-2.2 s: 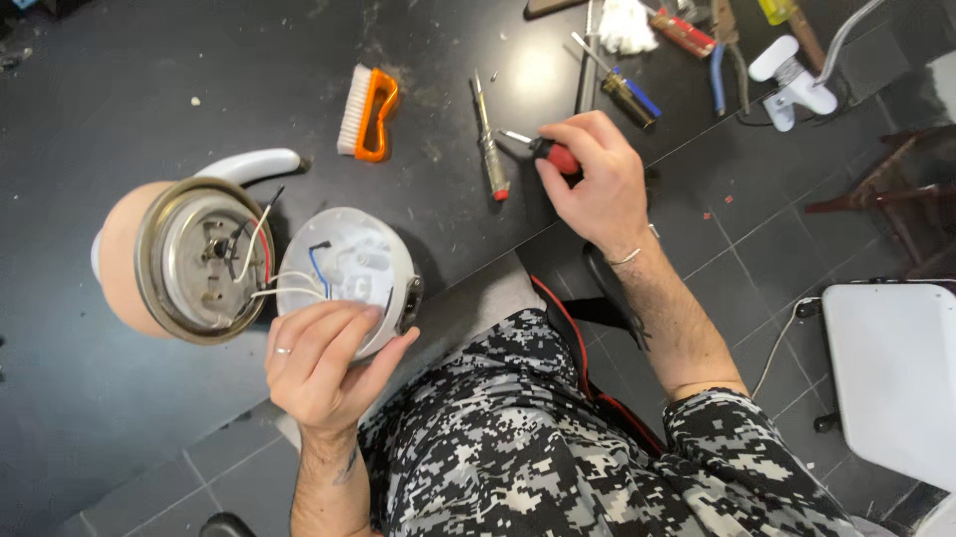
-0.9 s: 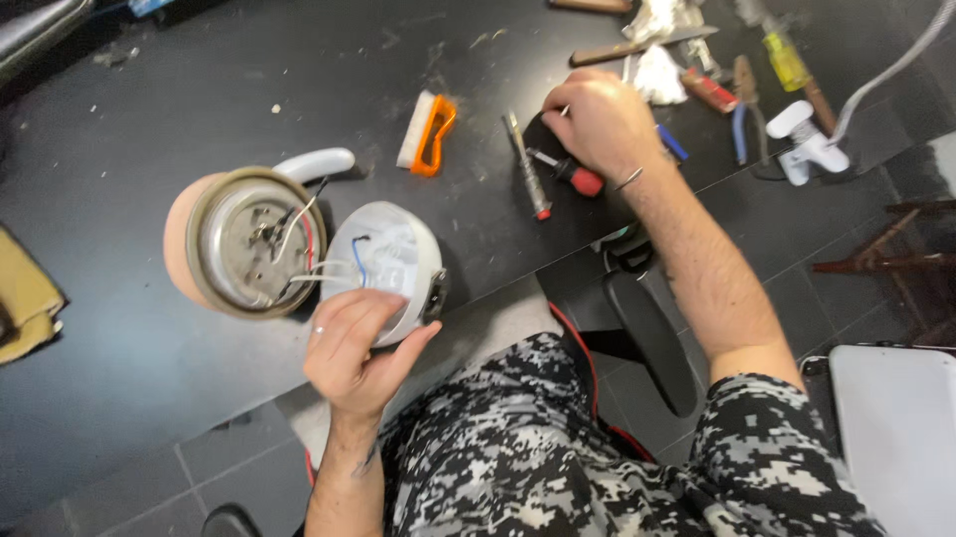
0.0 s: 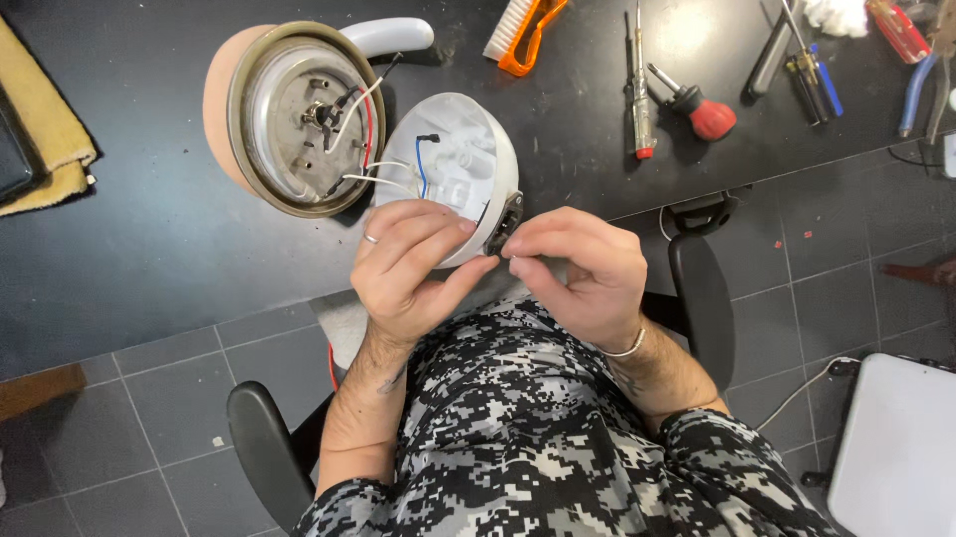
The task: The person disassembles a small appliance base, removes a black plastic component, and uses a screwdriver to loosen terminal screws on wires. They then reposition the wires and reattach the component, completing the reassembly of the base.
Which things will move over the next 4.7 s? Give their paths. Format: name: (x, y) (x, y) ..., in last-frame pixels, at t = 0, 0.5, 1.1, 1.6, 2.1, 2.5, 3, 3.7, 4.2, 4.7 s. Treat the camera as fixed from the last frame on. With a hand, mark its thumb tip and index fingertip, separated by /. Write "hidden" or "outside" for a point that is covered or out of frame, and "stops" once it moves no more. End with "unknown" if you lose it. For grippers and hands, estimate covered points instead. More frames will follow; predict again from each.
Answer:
white round plastic kettle base: (447, 173) (451, 160) (452, 159) (453, 158) (456, 159) (455, 160) (456, 159) (457, 157) (465, 152) (467, 155)
small metal screw: (505, 257) (509, 236) (519, 226) (522, 221) (525, 224) (525, 221) hidden hidden (530, 220) (531, 218)
left hand: (494, 254)/(472, 227) (495, 239)/(489, 218) (507, 235)/(508, 218) (510, 232)/(510, 215) (512, 233)/(512, 216) (513, 235)/(512, 216) (505, 238)/(502, 218) (505, 233)/(511, 209) (522, 231)/(521, 211) (521, 227)/(522, 207)
right hand: (509, 252)/(509, 250) (517, 225)/(515, 228) (522, 220)/(530, 218) (522, 214)/(529, 218) (528, 217)/(530, 224) (527, 213)/(531, 225) (510, 258)/(473, 181) (527, 256)/(479, 156) (540, 213)/(536, 218) (534, 211)/(538, 216)

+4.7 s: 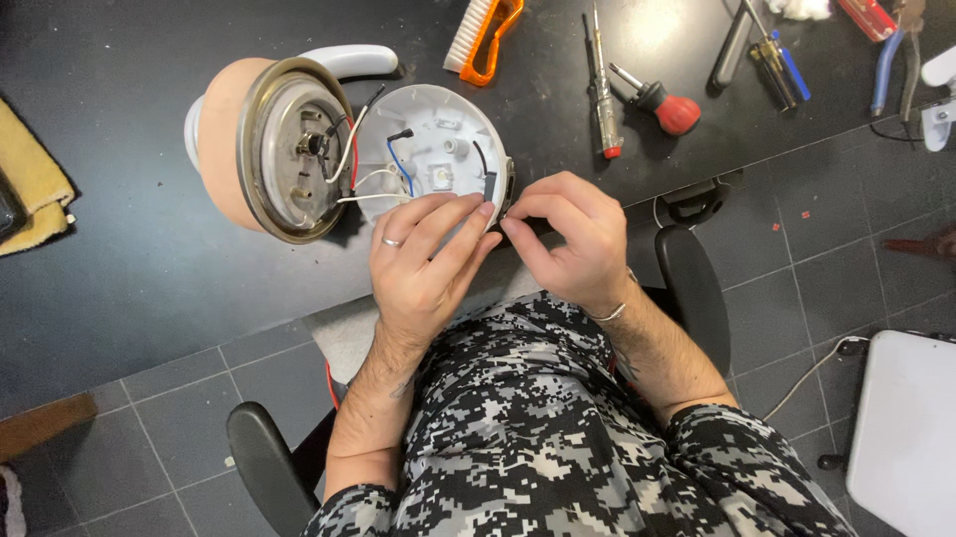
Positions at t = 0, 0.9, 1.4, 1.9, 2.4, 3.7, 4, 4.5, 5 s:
stubby red and black screwdriver: (662, 104) (662, 108) (574, 237) stops
right hand: (506, 211)/(510, 215) (644, 112)/(662, 91) (562, 241)/(566, 225) (565, 238)/(567, 226) (560, 232)/(564, 212) (546, 246)/(568, 211) (544, 234)/(565, 212) stops

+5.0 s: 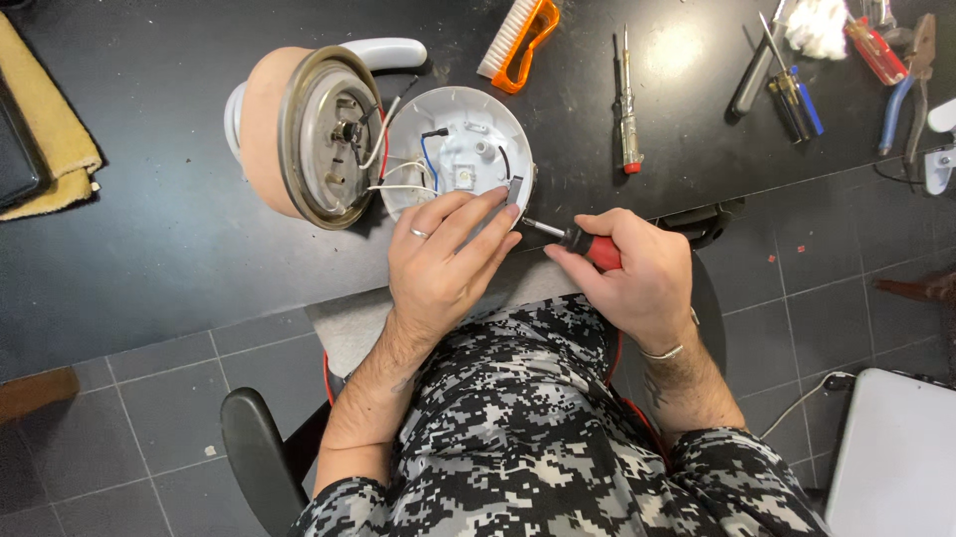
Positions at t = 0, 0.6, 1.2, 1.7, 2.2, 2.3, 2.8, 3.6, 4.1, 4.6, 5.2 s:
stubby red and black screwdriver: (586, 243) (584, 243) (587, 245) (589, 245) (583, 254) (579, 254) (584, 255) (584, 264) (584, 271) stops
left hand: (515, 227)/(516, 211) (515, 230)/(516, 213) (515, 230)/(517, 213) (500, 216)/(514, 199) (503, 215)/(524, 201) (501, 215)/(525, 197) (508, 217)/(535, 197) (502, 218)/(538, 199) (507, 219)/(532, 197) (510, 219)/(532, 198) (505, 222)/(528, 206)
right hand: (561, 239)/(584, 219) (558, 243)/(581, 223) (559, 247)/(575, 222) (560, 244)/(577, 223) (566, 251)/(568, 225) (569, 250)/(565, 230) (573, 257)/(549, 241) (558, 270)/(542, 268) (560, 279)/(547, 256) (566, 273)/(558, 264) (543, 285)/(560, 285)

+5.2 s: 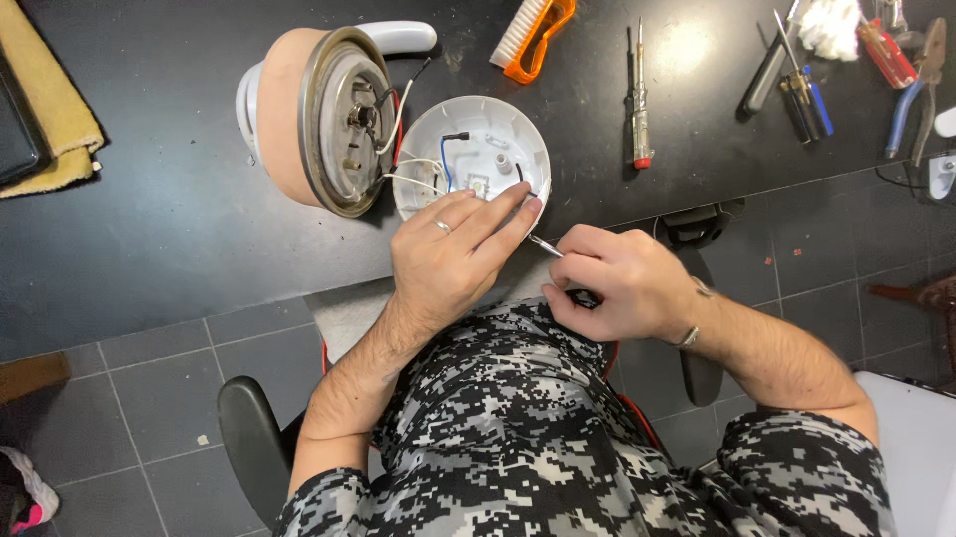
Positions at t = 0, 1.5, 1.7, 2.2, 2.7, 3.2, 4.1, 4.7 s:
right hand: (548, 283)/(564, 284) (555, 286)/(550, 272) (550, 304)/(548, 300) (562, 307)/(559, 297) (572, 278)/(546, 271) (564, 280)/(560, 268) (557, 273)/(563, 296) (540, 304)/(555, 291)

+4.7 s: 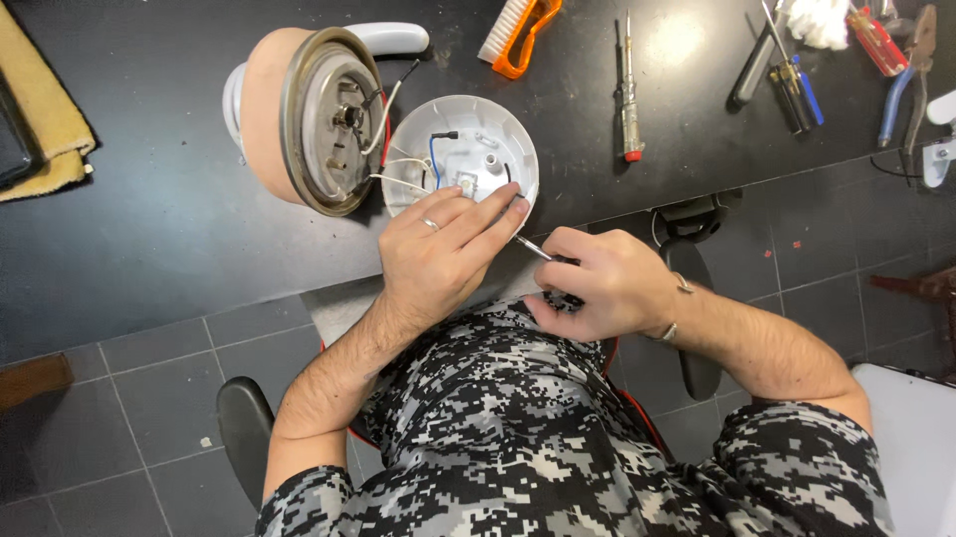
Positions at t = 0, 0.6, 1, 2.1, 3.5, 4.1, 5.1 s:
white round plastic kettle base: (460, 172) (460, 170) (462, 169) (460, 186) (442, 207) (429, 204) (430, 196)
stubby red and black screwdriver: (568, 270) (573, 263) (582, 279) (699, 115) (650, 119) stops
left hand: (503, 220)/(526, 205) (501, 218)/(525, 203) (504, 223)/(527, 204) (487, 242)/(495, 236) (451, 282)/(402, 234) (425, 278)/(371, 222) (417, 270)/(377, 220)
right hand: (532, 298)/(546, 285) (543, 270)/(552, 290) (551, 297)/(561, 298) (683, 127)/(686, 87) (475, 178)/(459, 172) (474, 202)/(463, 203) (428, 199)/(417, 182)

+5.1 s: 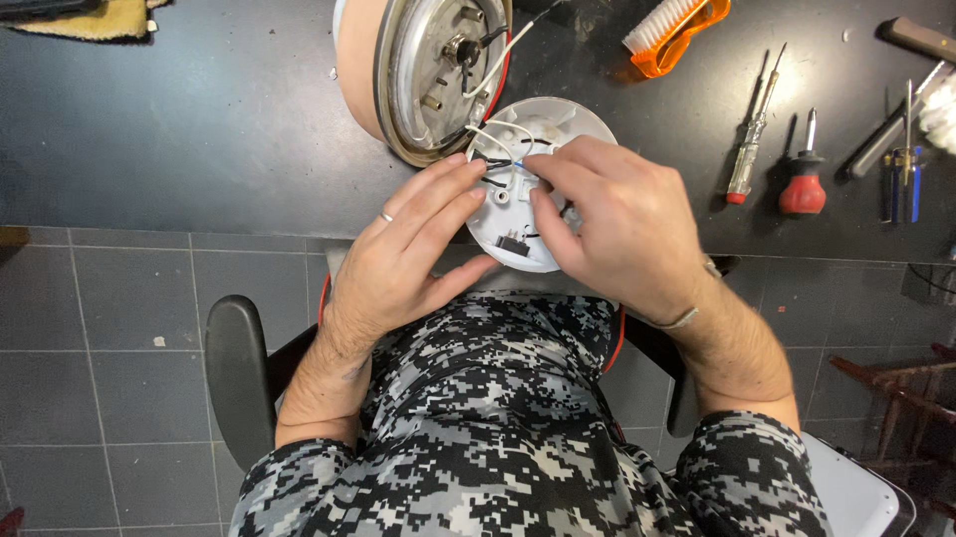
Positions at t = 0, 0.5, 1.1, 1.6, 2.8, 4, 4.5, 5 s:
white round plastic kettle base: (544, 185) (546, 186) (547, 186) (548, 186) (549, 185) (531, 196) (521, 205) (519, 208)
left hand: (499, 256)/(483, 194) (501, 254)/(483, 190) (503, 256)/(484, 188) (504, 257)/(484, 187) (503, 258)/(486, 186) (463, 251)/(470, 241) (441, 250)/(467, 231) (430, 242)/(462, 227)
right hand: (538, 187)/(529, 164) (541, 179)/(522, 166) (543, 184)/(524, 169) (547, 186)/(525, 176) (541, 182)/(524, 181) (537, 224)/(541, 227) (530, 242)/(518, 232) (532, 249)/(513, 234)

